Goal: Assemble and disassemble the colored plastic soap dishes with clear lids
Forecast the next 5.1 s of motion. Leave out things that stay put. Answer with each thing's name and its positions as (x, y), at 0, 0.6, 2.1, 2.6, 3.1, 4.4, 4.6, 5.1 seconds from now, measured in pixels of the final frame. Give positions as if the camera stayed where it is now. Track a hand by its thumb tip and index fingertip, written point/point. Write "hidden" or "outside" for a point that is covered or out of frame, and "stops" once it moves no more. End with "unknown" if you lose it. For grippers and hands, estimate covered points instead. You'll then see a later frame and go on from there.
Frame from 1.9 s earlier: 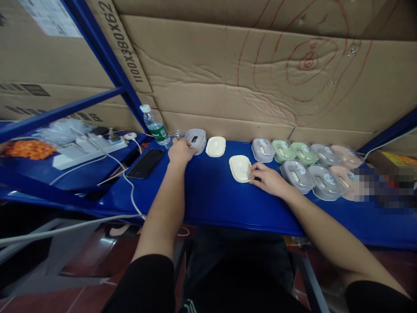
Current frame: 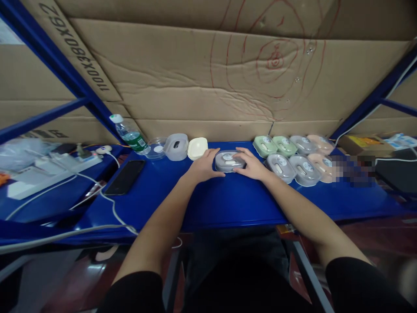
clear soap dish lid: (230, 158) (232, 155) (156, 148) (155, 147) (153, 147) stops
gray soap dish base: (230, 163) (230, 165) (229, 164) (229, 165) (228, 164) (219, 152) (221, 153) (178, 146)
cream soap dish drain tray: hidden hidden hidden hidden hidden (221, 155) (223, 155) (219, 142)
left hand: (224, 175)/(220, 149) (217, 155)/(218, 152) (146, 146)/(146, 146) (150, 146)/(150, 148) (139, 146)/(135, 143) (228, 165)/(218, 138) (230, 166)/(219, 138) unknown
right hand: (233, 171)/(232, 158) (239, 156)/(242, 140) (234, 177)/(231, 161) (234, 177)/(231, 161) (233, 176)/(231, 159) (230, 173)/(228, 161) (229, 174)/(226, 174) (231, 162)/(228, 162)

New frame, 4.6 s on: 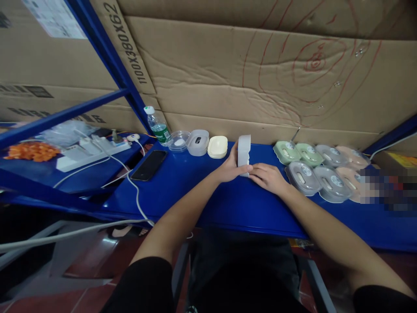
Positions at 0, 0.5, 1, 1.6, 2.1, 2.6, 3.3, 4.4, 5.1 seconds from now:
gray soap dish base: (244, 154) (202, 142) (166, 131) (211, 136) (233, 132) (198, 133) (198, 138) stops
cream soap dish drain tray: (249, 156) (247, 142) (216, 144) (218, 144) stops
clear soap dish lid: (304, 177) (304, 177) (304, 177) (304, 177) (304, 177) (304, 177) (273, 170) (257, 160) (185, 120)
gray soap dish base: (302, 180) (302, 180) (302, 180) (302, 180) (302, 180) (302, 180) (272, 173) (248, 176) (248, 176)
right hand: (248, 176)/(245, 176) (252, 164)/(249, 163) (221, 153)/(218, 153) (221, 155)/(219, 145) (234, 151)/(232, 149) (256, 157)/(257, 145) (260, 178)/(260, 158) (252, 176)/(253, 151) (260, 168)/(269, 141)

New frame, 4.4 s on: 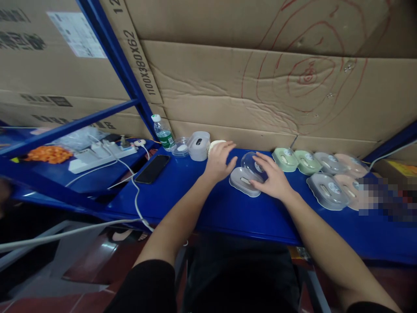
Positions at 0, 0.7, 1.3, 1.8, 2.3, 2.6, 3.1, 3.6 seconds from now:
clear soap dish lid: (254, 165) (188, 127) (180, 146) stops
gray soap dish base: (244, 181) (244, 181) (245, 181) (244, 179) (243, 179) (244, 180) (248, 175) (248, 172)
left hand: (236, 157)/(236, 146) (177, 135)/(178, 134) (166, 140)/(174, 148) (170, 143)/(175, 148) (171, 143)/(173, 149) (169, 141)/(170, 143) (250, 190)/(252, 162) (244, 184)/(246, 161)
right hand: (250, 181)/(251, 156) (257, 173)/(266, 147) (249, 175)/(254, 153) (241, 194)/(241, 171) (242, 196)/(240, 174) (245, 197)/(241, 172) (247, 188)/(246, 164) (246, 184)/(248, 162)

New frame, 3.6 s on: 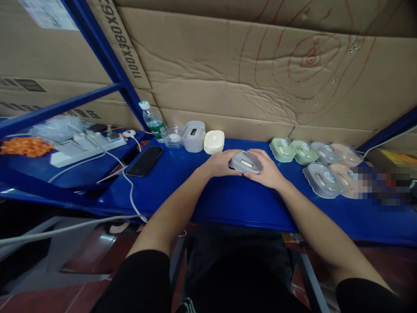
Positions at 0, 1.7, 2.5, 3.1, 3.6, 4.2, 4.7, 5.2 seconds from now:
gray soap dish base: (246, 163) (260, 156) (189, 120) (193, 128) stops
cream soap dish drain tray: hidden (251, 174) (244, 167) (246, 171) (245, 169) (244, 167) (248, 146) (237, 133)
left hand: (241, 175)/(243, 151) (246, 168)/(251, 147) (192, 131)/(182, 126) (198, 136)/(185, 129) (198, 136)/(184, 128) (199, 137)/(180, 125) (243, 163)/(246, 156) (232, 152)/(232, 147)

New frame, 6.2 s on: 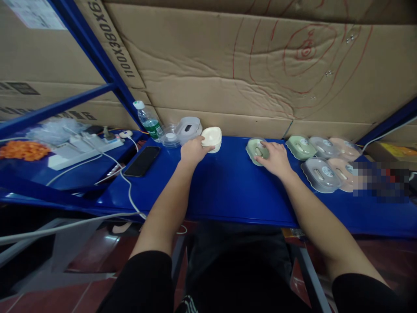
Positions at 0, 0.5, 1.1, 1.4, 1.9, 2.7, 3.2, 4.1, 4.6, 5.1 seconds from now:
clear soap dish lid: (257, 150) (248, 152) (244, 153) (229, 134) (158, 124) (168, 132) stops
green soap dish base: (257, 153) (247, 156) (244, 161) (243, 160) (243, 161) (241, 161) (243, 157) (241, 146) (238, 145) (169, 121)
cream soap dish drain tray: hidden hidden hidden hidden hidden hidden hidden (247, 147) (245, 145) (229, 133)
left hand: (213, 147)/(204, 140) (211, 145)/(208, 139) (232, 158)/(234, 146) (207, 132)/(208, 131) (147, 125)/(158, 134) (174, 124)/(168, 121) (241, 173)/(238, 146) (244, 162)/(241, 148) (245, 160)/(240, 143) (203, 129)/(184, 115)
right hand: (254, 157)/(259, 143) (248, 167)/(250, 149) (249, 160)/(248, 147) (253, 155)/(258, 133) (244, 164)/(245, 148) (243, 175)/(240, 155) (245, 169)/(252, 139) (249, 166)/(263, 132) (239, 168)/(236, 167) (233, 150)/(231, 150)

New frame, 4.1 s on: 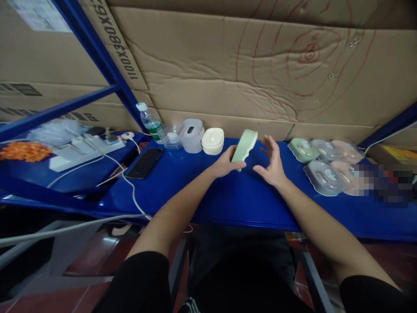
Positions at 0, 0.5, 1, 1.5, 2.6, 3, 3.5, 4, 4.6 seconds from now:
green soap dish base: (244, 149) (241, 148) (173, 123) (189, 121) (157, 125) (182, 124) (190, 128) stops
cream soap dish drain tray: (250, 150) (248, 147) (231, 136) (215, 134) stops
left hand: (247, 165)/(244, 150) (249, 163)/(243, 145) (206, 131)/(187, 118) (207, 133)/(184, 116) (171, 138)/(154, 126) (188, 133)/(167, 120) (197, 136)/(178, 123) (196, 135)/(176, 123) (198, 137)/(175, 122)
right hand: (252, 169)/(266, 135) (242, 171)/(240, 170) (236, 153)/(234, 152) (209, 144)/(210, 142) (255, 164)/(254, 152) (254, 165)/(253, 153) (253, 166)/(251, 155) stops

